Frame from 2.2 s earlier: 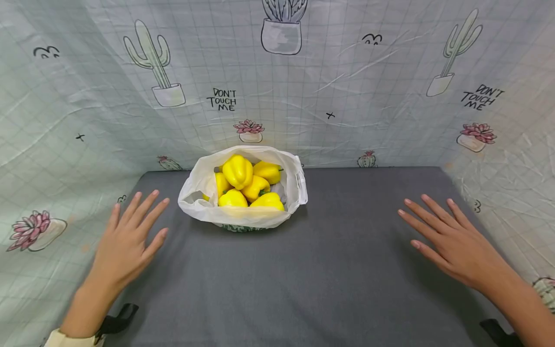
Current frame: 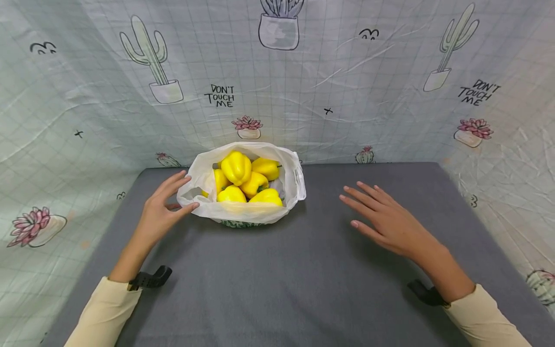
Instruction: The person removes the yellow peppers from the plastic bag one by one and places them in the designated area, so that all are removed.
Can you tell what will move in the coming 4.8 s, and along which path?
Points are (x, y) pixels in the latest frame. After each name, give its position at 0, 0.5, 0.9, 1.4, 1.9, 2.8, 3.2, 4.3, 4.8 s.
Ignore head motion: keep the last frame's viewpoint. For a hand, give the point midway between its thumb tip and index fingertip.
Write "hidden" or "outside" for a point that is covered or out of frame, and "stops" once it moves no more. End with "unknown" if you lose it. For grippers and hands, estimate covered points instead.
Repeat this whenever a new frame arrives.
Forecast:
left hand: (191, 192) (196, 193) (199, 192) (201, 195) (200, 200) stops
right hand: (346, 211) (328, 205) (314, 197) (295, 185) (274, 190) (246, 166) (235, 160) (225, 176) (233, 175)

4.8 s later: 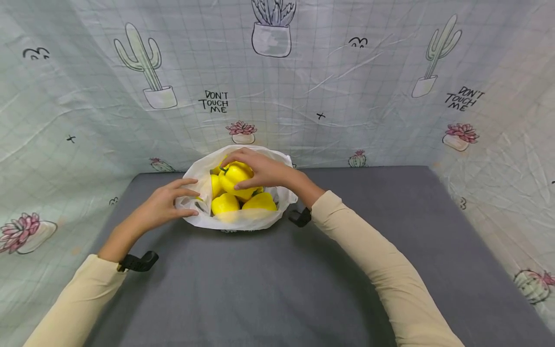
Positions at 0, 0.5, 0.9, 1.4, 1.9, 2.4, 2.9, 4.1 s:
yellow bell pepper: (238, 179) (255, 178) (263, 178) (273, 179) (280, 181) (294, 179) (301, 179) (305, 180)
right hand: (227, 179) (246, 181) (256, 183) (265, 182) (270, 182) (287, 179) (295, 179) (299, 180)

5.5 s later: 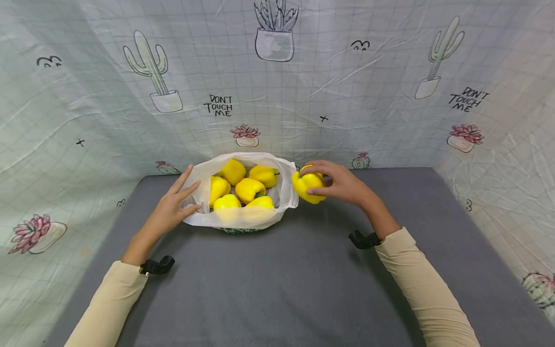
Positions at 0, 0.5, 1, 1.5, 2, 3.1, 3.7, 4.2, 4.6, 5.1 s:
yellow bell pepper: (310, 184) (312, 185) (321, 185) (330, 185) (341, 185) (347, 187) (346, 184) (344, 184) (343, 183) (342, 189)
right hand: (303, 184) (306, 184) (314, 183) (324, 183) (335, 181) (342, 180) (342, 184) stops

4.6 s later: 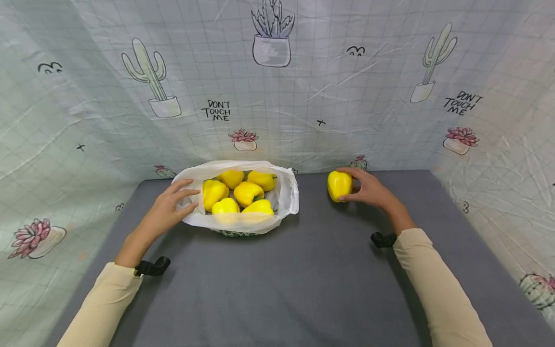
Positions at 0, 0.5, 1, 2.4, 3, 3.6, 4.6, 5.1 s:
right hand: (337, 185) (339, 189) (341, 185) (259, 182) (239, 183) (217, 181) (214, 195) (216, 192)

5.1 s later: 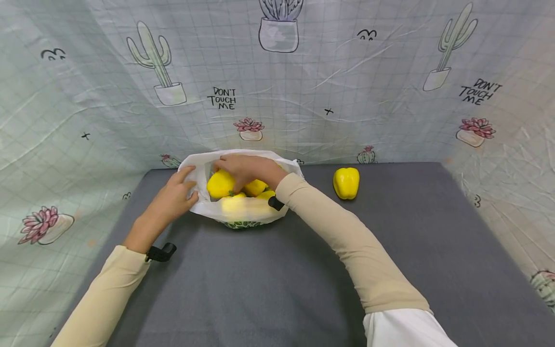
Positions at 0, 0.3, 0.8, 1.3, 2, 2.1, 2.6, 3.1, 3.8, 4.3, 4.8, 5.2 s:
yellow bell pepper: (221, 184) (222, 177) (233, 178) (250, 180) (269, 180) (271, 179) (280, 179) (290, 181) (295, 185) (300, 185) (305, 184) (310, 183)
right hand: (221, 183) (221, 176) (226, 175) (240, 178) (258, 177) (258, 175) (266, 172) (277, 174) (283, 179) (291, 179) (298, 178) (303, 177)

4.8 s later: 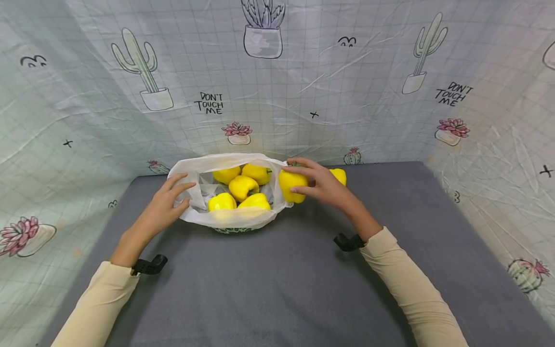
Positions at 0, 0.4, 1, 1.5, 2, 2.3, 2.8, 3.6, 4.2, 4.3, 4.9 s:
yellow bell pepper: (293, 185) (298, 184) (299, 183) (310, 183) (316, 182) (319, 183) (325, 187) (337, 192) (341, 195) stops
right hand: (286, 180) (291, 178) (291, 178) (305, 176) (310, 173) (313, 175) (318, 180) (332, 185) (336, 187) stops

